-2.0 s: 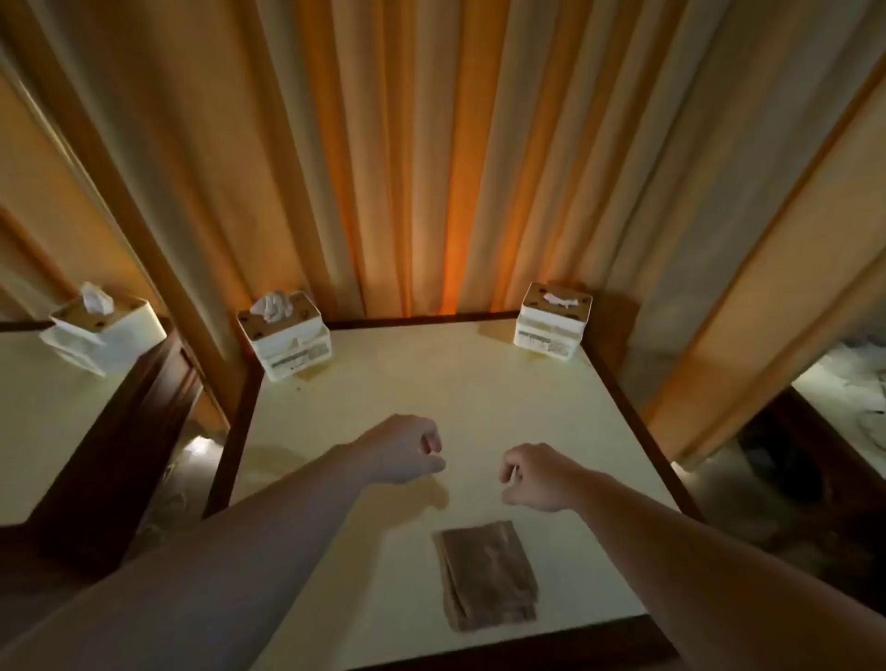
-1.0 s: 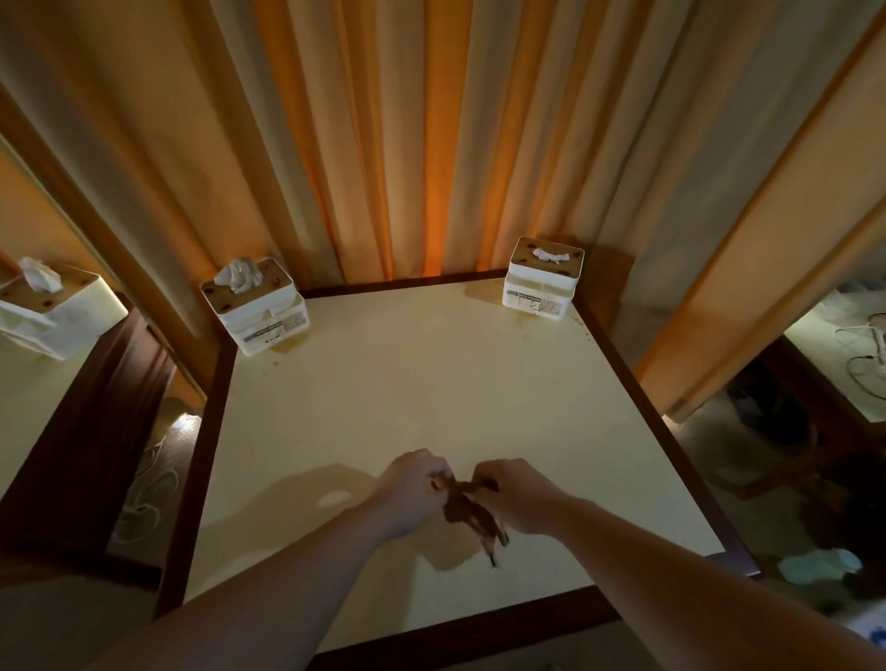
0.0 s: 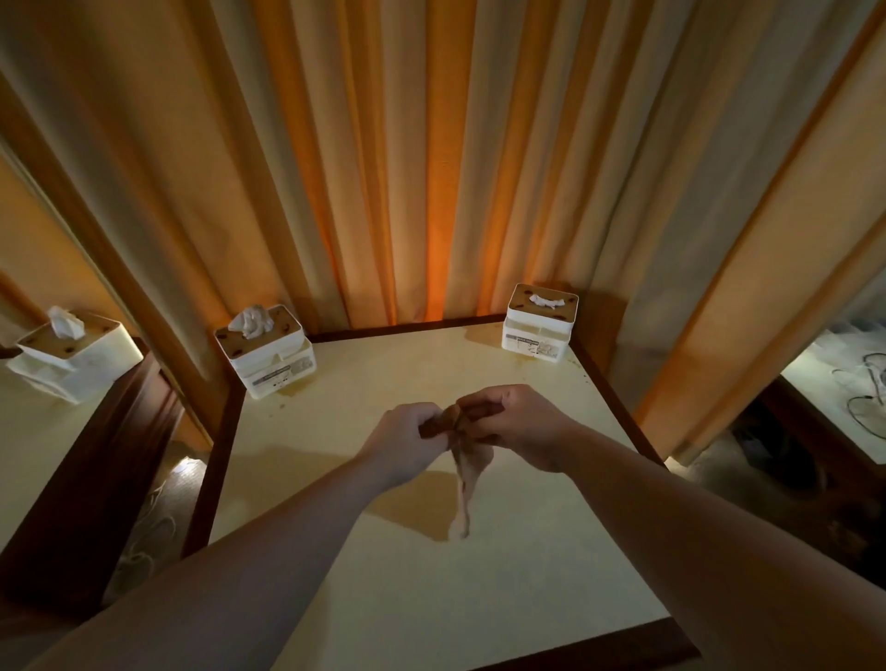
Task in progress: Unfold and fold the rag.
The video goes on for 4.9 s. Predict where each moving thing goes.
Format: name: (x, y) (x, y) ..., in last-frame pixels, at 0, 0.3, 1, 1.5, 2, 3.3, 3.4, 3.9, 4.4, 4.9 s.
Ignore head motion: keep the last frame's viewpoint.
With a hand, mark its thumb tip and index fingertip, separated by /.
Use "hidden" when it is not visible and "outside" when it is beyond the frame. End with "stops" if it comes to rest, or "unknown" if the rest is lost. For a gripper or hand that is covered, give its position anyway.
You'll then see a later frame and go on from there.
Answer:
brown rag: (468, 470) (454, 468) (431, 395) (434, 531) (441, 533) (442, 554) (445, 559) (449, 552) (476, 556) (484, 558)
left hand: (456, 436)/(446, 442) (456, 414)/(452, 425) (351, 411)/(352, 408) (370, 621)/(367, 624) (374, 472)/(372, 454) (372, 546)/(365, 536) (373, 543)/(365, 541) (379, 523)/(373, 527) (490, 500)/(485, 504) (463, 524)/(446, 509)
right hand: (467, 434)/(456, 412) (464, 424)/(455, 417) (513, 381)/(505, 385) (521, 583)/(534, 590) (474, 460)/(464, 447) (415, 607)/(435, 605) (379, 622)/(402, 614) (394, 597)/(399, 578) (498, 571)/(515, 566) (506, 521)/(505, 515)

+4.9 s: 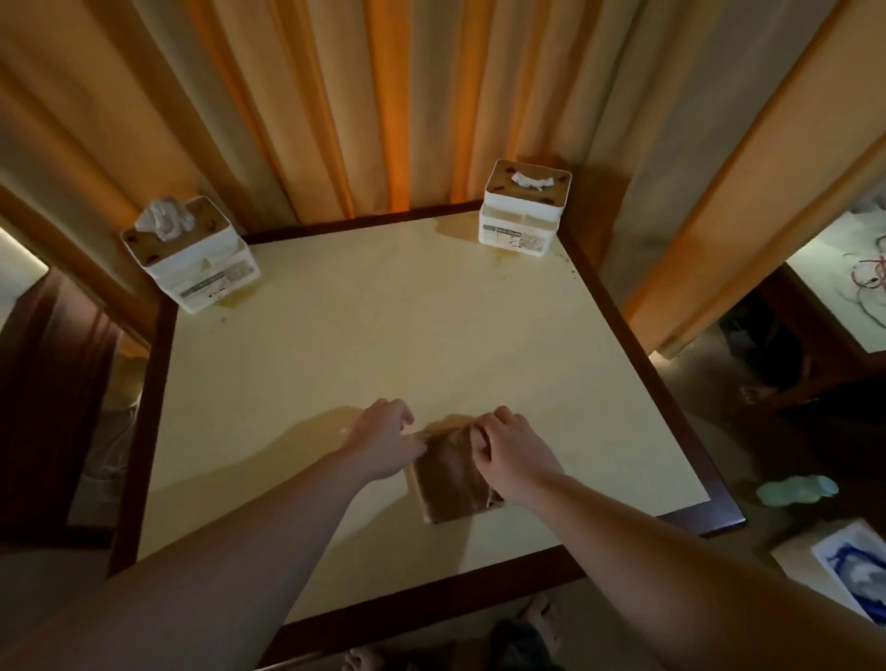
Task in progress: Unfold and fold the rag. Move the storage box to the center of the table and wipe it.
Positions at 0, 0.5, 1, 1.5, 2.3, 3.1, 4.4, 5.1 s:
brown rag: (453, 475) (458, 478) (459, 494) (455, 485) (479, 405) (529, 369) stops
white storage box with wooden tissue lid: (523, 206) (523, 206) (523, 206) (523, 206) (523, 206) (523, 206) (510, 207) (393, 317)
left hand: (430, 441)/(412, 426) (409, 449)/(416, 447) (438, 532)/(436, 524) (426, 486)/(423, 479) (452, 396)/(445, 392) (507, 252)/(488, 245) (507, 217)/(474, 193) (388, 350)/(350, 307)
right hand: (477, 436)/(477, 428) (484, 439)/(472, 443) (492, 506)/(487, 500) (483, 488)/(489, 499) (514, 402)/(515, 388) (553, 252)/(565, 251) (523, 218)/(543, 193) (404, 351)/(426, 309)

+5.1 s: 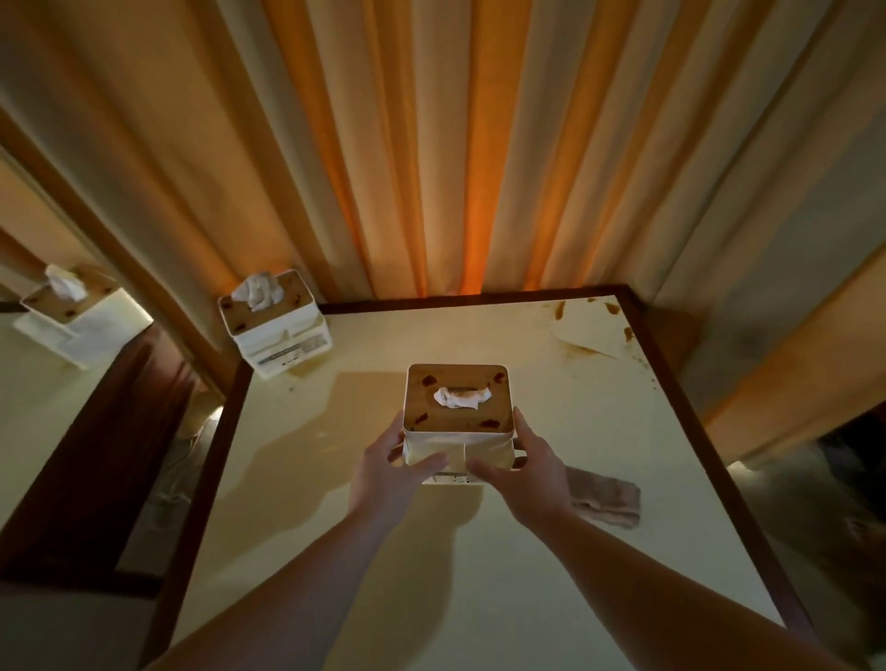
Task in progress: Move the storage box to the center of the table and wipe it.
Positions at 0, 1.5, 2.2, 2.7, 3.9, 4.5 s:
brown rag: (602, 497) (560, 475) (499, 421) (490, 416) (489, 424) (489, 434)
white storage box with wooden tissue lid: (458, 421) (453, 456) stops
left hand: (450, 460)/(416, 406) (489, 495)/(471, 437) (441, 408)/(441, 408) (445, 425)/(460, 398) (474, 464)/(452, 396) (475, 461)/(452, 397)
right hand: (467, 464)/(493, 416) (563, 473)/(570, 473) (513, 405)/(513, 386) (486, 429)/(486, 400) (483, 452)/(485, 408) (482, 457)/(482, 417)

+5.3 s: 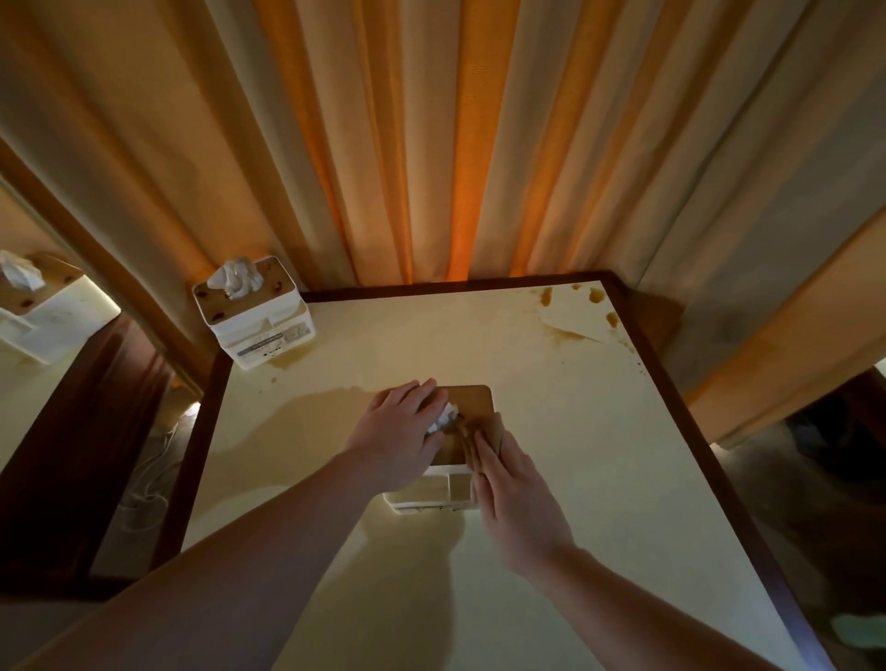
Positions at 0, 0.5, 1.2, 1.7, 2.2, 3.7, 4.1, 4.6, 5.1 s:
brown rag: (480, 440) (488, 434) (482, 439) (505, 425) (499, 445) (494, 453) (500, 448) (491, 444) (488, 449)
white storage box with wooden tissue lid: (438, 445) (438, 453) (440, 455) (443, 457) (447, 476) (465, 462) stops
left hand: (443, 426)/(443, 387) (431, 427)/(439, 391) (432, 430)/(438, 393) (442, 441)/(429, 403) (410, 516)/(480, 399) (471, 524)/(450, 386) (471, 524)/(449, 385) (470, 523)/(448, 387) (481, 518)/(436, 388)
right hand: (478, 471)/(477, 430) (485, 458)/(484, 419) (486, 464)/(477, 429) (506, 449)/(496, 419) (516, 465)/(498, 428) (493, 487)/(483, 450) (494, 474)/(501, 424) (489, 459)/(498, 414) (493, 467)/(496, 424)

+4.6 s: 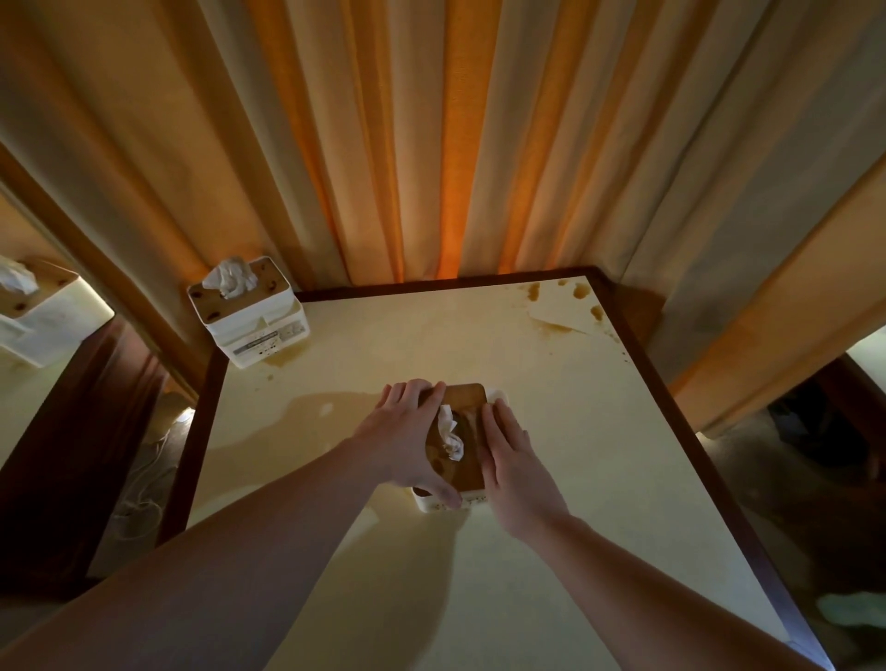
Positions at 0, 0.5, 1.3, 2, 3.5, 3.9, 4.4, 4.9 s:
brown rag: (483, 430) (481, 434) (499, 428) (501, 428) (489, 467) (472, 474) (420, 502) (459, 484)
white storage box with wooden tissue lid: (454, 445) (456, 446) (467, 444) (464, 446) (457, 465) (459, 465) stops
left hand: (465, 503)/(441, 377) (475, 498)/(430, 379) (469, 426)/(441, 379) (459, 418)/(455, 389) (451, 447)/(434, 425) stops
right hand: (482, 444)/(489, 401) (486, 451)/(487, 412) (507, 447)/(513, 407) (507, 443)/(511, 406) (494, 485)/(509, 445) (478, 500)/(487, 454) (432, 532)/(425, 476) (472, 510)/(467, 467)

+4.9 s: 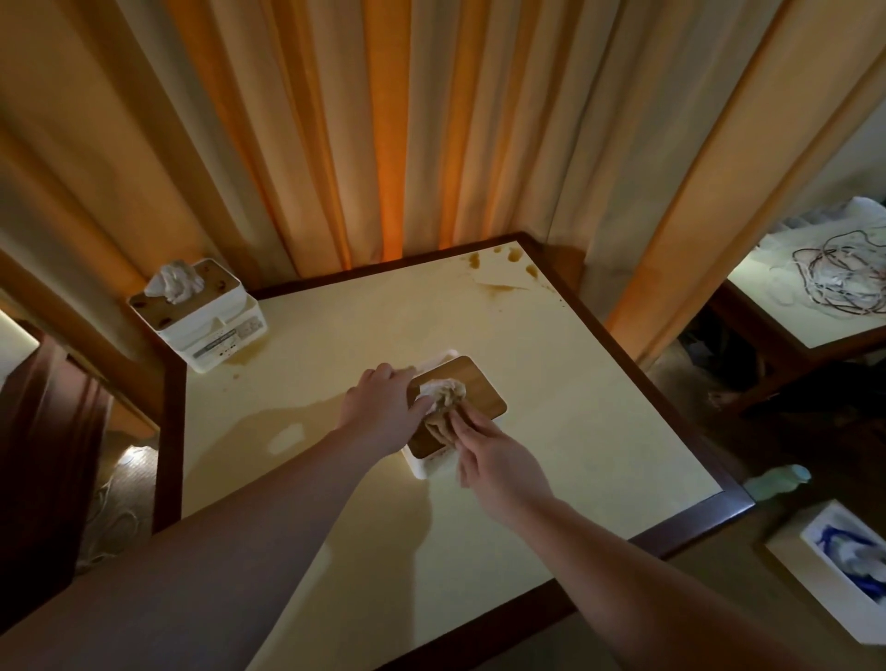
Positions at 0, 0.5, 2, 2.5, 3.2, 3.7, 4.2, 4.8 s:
brown rag: (446, 422) (493, 456) (500, 419) (497, 423) (499, 424) (500, 424) (487, 443) (515, 438)
white storage box with wooden tissue lid: (446, 412) (447, 407) (454, 421) (458, 421) (455, 419) (454, 418) (452, 416) (465, 423)
left hand: (430, 394)/(414, 377) (484, 427)/(471, 437) (461, 451)/(466, 368) (459, 444)/(477, 375) (464, 432)/(478, 385) (462, 424)/(478, 382) (471, 420)/(476, 377) (505, 421)/(511, 348)
right hand: (462, 440)/(450, 407) (494, 451)/(492, 406) (493, 418)/(522, 403) (474, 410)/(517, 402) (490, 422)/(509, 405) (503, 403)/(499, 394) (494, 437)/(483, 414) (529, 419)/(503, 408)

